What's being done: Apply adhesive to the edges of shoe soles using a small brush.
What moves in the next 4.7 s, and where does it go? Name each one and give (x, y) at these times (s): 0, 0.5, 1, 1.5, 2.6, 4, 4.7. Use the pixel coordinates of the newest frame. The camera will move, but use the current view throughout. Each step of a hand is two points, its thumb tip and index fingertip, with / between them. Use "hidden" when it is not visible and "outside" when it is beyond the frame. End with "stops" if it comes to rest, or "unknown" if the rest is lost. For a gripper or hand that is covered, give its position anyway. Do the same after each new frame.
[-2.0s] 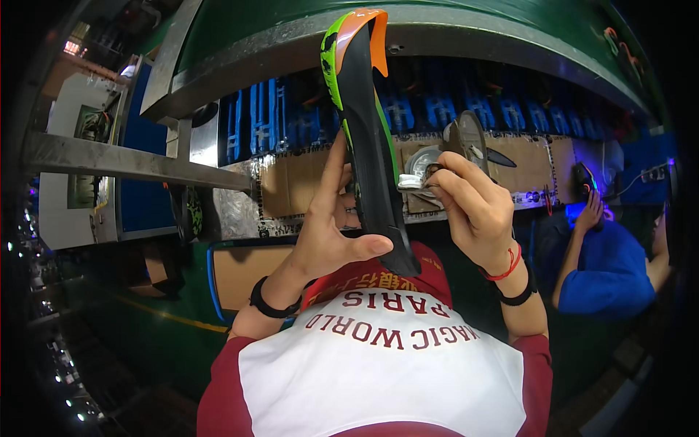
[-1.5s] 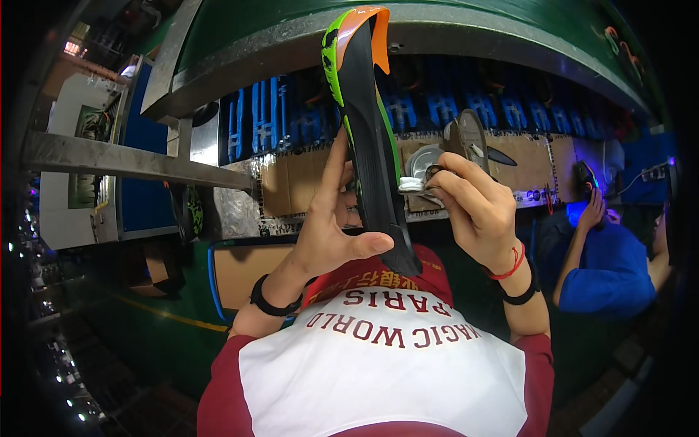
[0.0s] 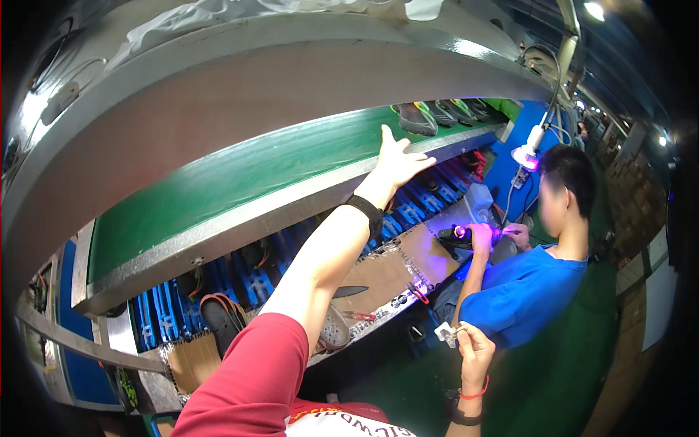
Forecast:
small white adhesive brush: (447, 333) (344, 334) (244, 360) (239, 368) (279, 345) (240, 346) (225, 362)
black, orange and green shoe sole: hidden hidden hidden hidden (189, 360) (164, 341) (177, 344)
bunch of black, orange and green soles: (123, 388) (123, 388) (125, 379) (132, 386) (173, 366) (138, 362) (138, 362)
left hand: (384, 126)/(414, 141) (172, 356)/(169, 354) (127, 405)/(145, 409) (156, 407)/(159, 404) (182, 387)/(176, 389) (211, 394)/(188, 358) (219, 408)/(213, 382)
right hand: (461, 332)/(458, 327) (355, 329)/(350, 325) (246, 357)/(245, 353) (241, 362)/(239, 359) (285, 346)/(286, 341) (253, 344)/(247, 338) (237, 356)/(230, 350)

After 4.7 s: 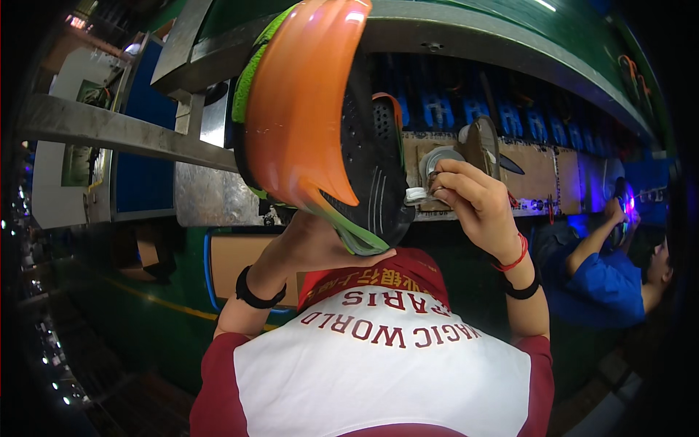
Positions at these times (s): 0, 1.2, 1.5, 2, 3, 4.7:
small white adhesive brush: (421, 194) (426, 204) (424, 196) (426, 184) (450, 170) (500, 189)
black, orange and green shoe sole: (333, 147) (341, 151) (347, 141) (352, 141) (358, 136) (359, 144)
left hand: (383, 261)/(381, 218) (384, 264)/(384, 216) (391, 263)/(349, 137) (395, 267)/(345, 128) (395, 264)/(362, 150) (417, 205)/(424, 151)
right hand: (442, 192)/(440, 182) (448, 199)/(446, 190) (446, 198)/(447, 189) (449, 189)/(452, 181) (470, 175)/(474, 167) (525, 190)/(523, 178)

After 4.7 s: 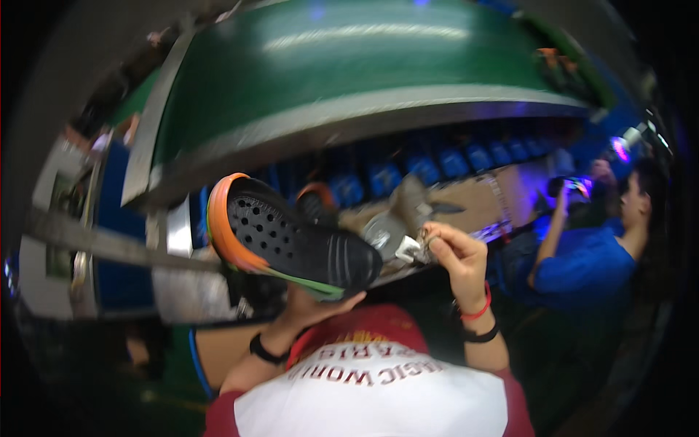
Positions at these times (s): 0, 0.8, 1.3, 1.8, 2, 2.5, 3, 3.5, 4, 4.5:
small white adhesive brush: (412, 249) (488, 276) (381, 253) (382, 240) (383, 239) (377, 237) (359, 288) (367, 278) (369, 263) (360, 273)
black, orange and green shoe sole: (293, 240) (537, 67) stops
black, orange and green shoe sole: (317, 205) (317, 205) (317, 205) (311, 248) (312, 249) (264, 252) (279, 320) (280, 326) (281, 325) (290, 333)
left hand: (349, 281)/(339, 238) (484, 192)/(472, 150) (315, 262)/(297, 250) (293, 249)/(324, 252) (299, 255)/(324, 253) (320, 300)/(297, 245) (323, 279)/(303, 243) (346, 303)/(300, 250) (322, 276)/(313, 244) (322, 271)/(298, 253)
right hand: (436, 242)/(432, 232) (502, 277)/(500, 270) (385, 257)/(387, 254) (384, 243)/(385, 241) (385, 244)/(387, 240) (390, 245)/(388, 240) (380, 290)/(374, 283) (387, 280)/(381, 274) (390, 267)/(386, 261) (381, 271)/(376, 263)

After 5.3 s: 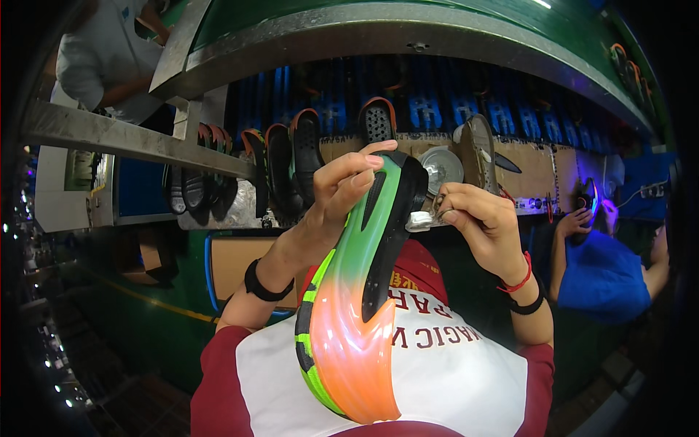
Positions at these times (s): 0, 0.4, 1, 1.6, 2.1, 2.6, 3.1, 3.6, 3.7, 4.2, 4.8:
small white adhesive brush: (424, 220) (424, 218) (435, 174) (426, 175) (426, 182) (442, 188) (574, 261) (530, 234) (503, 219) (427, 180) (438, 184)
black, orange and green shoe sole: (360, 268) (368, 263) (368, 130) (380, 136) (382, 138) (391, 130) (601, 114) (618, 59) stops
left hand: (389, 206)/(369, 174) (392, 205)/(378, 167) (397, 226)/(361, 126) (401, 238)/(364, 132) (402, 237)/(367, 132) (411, 231)/(379, 128) (611, 125)/(607, 117) (505, 155)/(501, 120) (421, 162)/(405, 135) (298, 172)/(287, 172) (305, 158)/(295, 152)
right hand: (449, 213)/(447, 207) (447, 210)/(444, 203) (458, 180)/(460, 171) (450, 181)/(452, 171) (451, 184)/(453, 176) (469, 187)/(470, 177) (582, 268)/(583, 258) (543, 239)/(543, 230) (519, 224)/(520, 215) (435, 189)/(436, 184) (443, 175)/(446, 174)

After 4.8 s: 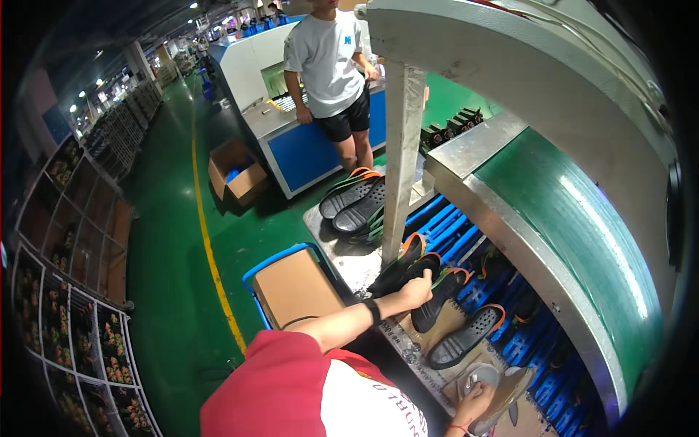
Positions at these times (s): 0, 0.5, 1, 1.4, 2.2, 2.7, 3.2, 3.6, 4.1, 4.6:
small white adhesive brush: (470, 388) (470, 392) (477, 385) (479, 381) (488, 381) (483, 389) (479, 393) (487, 387) (496, 381) (501, 375)
black, orange and green shoe sole: (438, 299) (436, 297) (464, 307) (467, 311) (482, 322) (479, 329) (478, 333) (493, 327) (504, 329) (504, 329)
left hand: (426, 293)/(425, 282) (416, 293)/(441, 303) (432, 338)/(448, 305) (432, 370)/(459, 311) (445, 397)/(473, 369) (437, 399)/(461, 371) (437, 401)/(458, 373) (441, 398)/(494, 333) (450, 400)/(504, 318) (451, 400)/(505, 320)
right hand: (478, 386)/(480, 386) (476, 395)/(479, 394) (478, 388)/(480, 388) (478, 387)/(482, 387) (496, 393)/(502, 387) (493, 397)/(498, 392) (492, 400)/(496, 395) (494, 397)/(501, 392) (498, 394)/(507, 388) (504, 387)/(513, 383)

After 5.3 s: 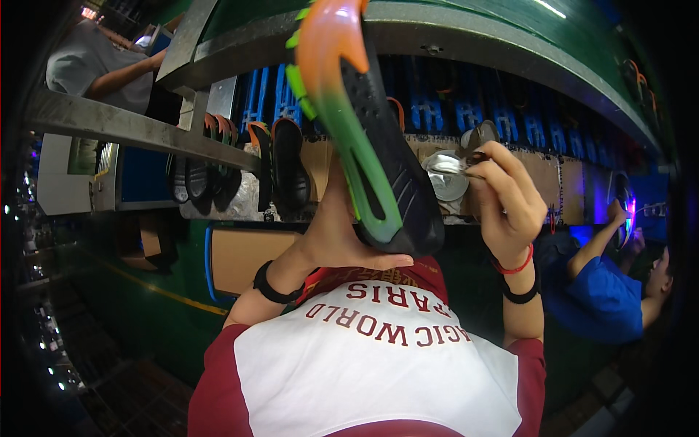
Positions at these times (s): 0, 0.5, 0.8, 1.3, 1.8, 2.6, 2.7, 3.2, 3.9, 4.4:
small white adhesive brush: (449, 164) (423, 216) (417, 223) (419, 226) (423, 227) (467, 198) (471, 206) (495, 225) (485, 251) (562, 288)
black, orange and green shoe sole: (369, 137) (356, 274) (358, 277) (365, 277) (371, 276) (304, 165) (303, 153) (369, 134) (429, 125) (600, 146)
left hand: (401, 260)/(369, 138) (340, 201)/(371, 186) (359, 207)/(380, 181) (376, 201)/(381, 172) (387, 204)/(388, 173) (385, 218)/(374, 162) (393, 220)/(384, 175) (433, 218)/(425, 171) (485, 217)/(489, 169) (587, 210)/(592, 139)
right hand: (474, 176)/(478, 168) (449, 215)/(451, 208) (444, 219)/(445, 210) (445, 217)/(444, 208) (447, 216)/(443, 207) (493, 192)/(488, 184) (497, 202)/(493, 193) (515, 227)/(518, 216) (490, 253)/(509, 205) (570, 297)/(575, 294)

